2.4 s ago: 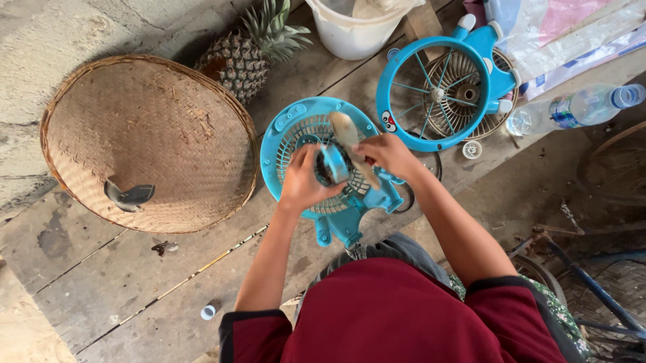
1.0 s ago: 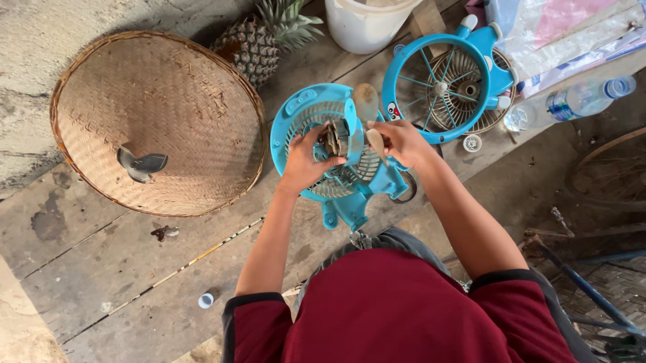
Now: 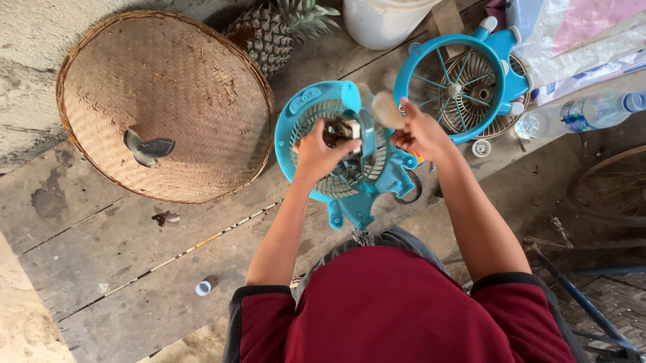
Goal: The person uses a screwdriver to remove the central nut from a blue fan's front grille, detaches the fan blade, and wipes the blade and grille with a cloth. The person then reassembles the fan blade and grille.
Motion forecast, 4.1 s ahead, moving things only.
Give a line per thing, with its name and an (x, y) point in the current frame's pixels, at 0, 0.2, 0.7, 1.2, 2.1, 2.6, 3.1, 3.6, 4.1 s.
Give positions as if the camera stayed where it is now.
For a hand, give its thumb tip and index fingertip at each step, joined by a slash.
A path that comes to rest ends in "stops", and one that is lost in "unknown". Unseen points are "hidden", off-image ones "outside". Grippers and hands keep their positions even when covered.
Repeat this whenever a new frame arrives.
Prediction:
fan motor with blue bracket and beige blade: (359, 131) (354, 122) (346, 121) (341, 124) (388, 140) (361, 138) (356, 141) (353, 139) (332, 139)
left hand: (359, 145)/(336, 128) (352, 132)/(329, 121) (337, 129)/(327, 115) (331, 135)/(320, 113) (371, 160)/(353, 127) (349, 160)/(333, 124) (349, 162)/(332, 125) (345, 159)/(328, 122) (328, 160)/(315, 127)
right hand: (405, 101)/(392, 124) (414, 104)/(397, 117) (401, 131)/(391, 132) (433, 143)/(430, 136) (415, 162)/(427, 143) (385, 182)/(397, 151) (372, 181)/(386, 152) (375, 189)/(392, 158) (373, 199)/(392, 168)

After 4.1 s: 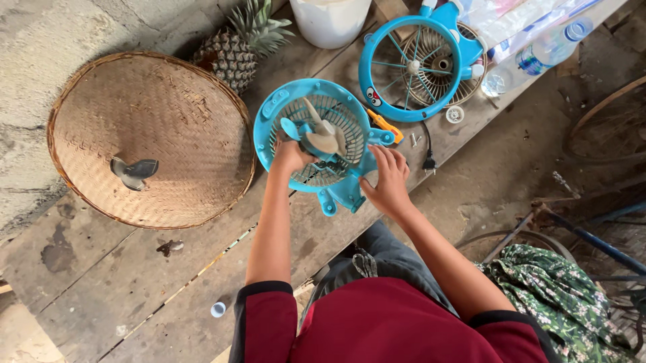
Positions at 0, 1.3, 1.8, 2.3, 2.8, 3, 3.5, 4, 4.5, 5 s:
fan motor with blue bracket and beige blade: (315, 139) (338, 164) (338, 164) (338, 164) (338, 164) (338, 164) (309, 158) (309, 154) (305, 151) (305, 149)
green floral cloth: (550, 297) (550, 297) (585, 340) (550, 294) (463, 273) (467, 282) (401, 233) (381, 198) (380, 188) (386, 189)
left hand: (318, 163)/(301, 137) (538, 315)/(568, 280) (521, 334)/(547, 278) (509, 301)/(514, 286) (435, 265)/(426, 246) (317, 212)/(291, 187) (305, 164)/(294, 151) (309, 170)/(299, 163) (314, 176)/(294, 146) (313, 170)/(294, 147)
right hand: (362, 181)/(370, 147) (575, 322)/(621, 337) (586, 340)/(577, 337) (633, 292)/(645, 285) (481, 284)/(484, 252) (485, 283)/(480, 248) (415, 212)/(410, 191) (380, 162)/(377, 161) (379, 158)/(377, 157) (391, 173)/(391, 157)

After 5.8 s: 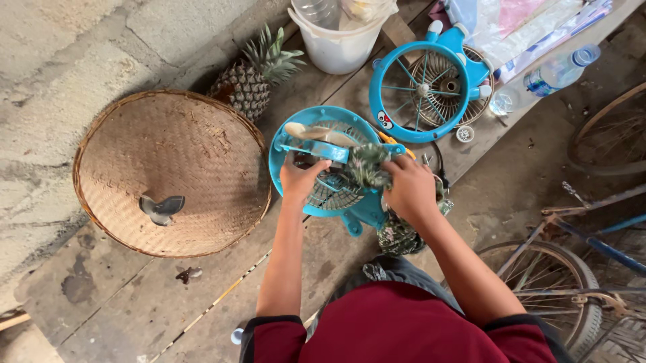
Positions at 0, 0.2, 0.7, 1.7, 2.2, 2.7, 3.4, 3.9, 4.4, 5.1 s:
fan motor with blue bracket and beige blade: (317, 149) (315, 146) (322, 148) (331, 148) (334, 141) (336, 147) (343, 156) (341, 159) (341, 157) (330, 157)
green floral cloth: (392, 197) (393, 187) (407, 182) (403, 187) (401, 183) (406, 184) (408, 186) (400, 184) (402, 190) (403, 190)
left hand: (328, 163)/(309, 149) (328, 164)/(307, 147) (324, 163)/(306, 148) (341, 168)/(313, 138) (341, 159)/(312, 133) (340, 168)/(311, 138) (339, 177)/(326, 148) (342, 177)/(332, 147) (339, 174)/(328, 145) (338, 174)/(313, 153)
right hand: (387, 189)/(381, 165) (367, 190)/(363, 157) (391, 163)/(404, 144) (372, 185)/(362, 155) (371, 187)/(363, 155) (364, 185)/(360, 164) (395, 170)/(387, 148) (373, 182)/(361, 155) (366, 186)/(349, 155) (389, 177)/(369, 157)

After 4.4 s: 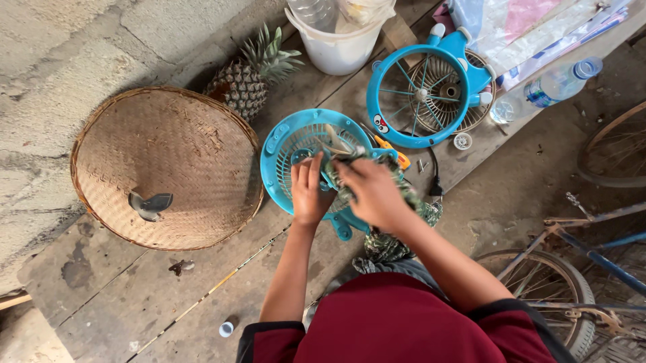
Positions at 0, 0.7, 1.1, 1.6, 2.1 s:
fan motor with blue bracket and beige blade: (329, 166) (317, 166) (308, 156) stops
left hand: (330, 181)/(319, 152) (329, 181)/(304, 159) (314, 173)/(283, 146) (307, 168)/(284, 146) (308, 161)/(290, 147)
right hand: (354, 196)/(338, 165) (378, 189)/(359, 168) (379, 187)/(367, 165) (382, 182)/(367, 158) (382, 177)/(392, 171)

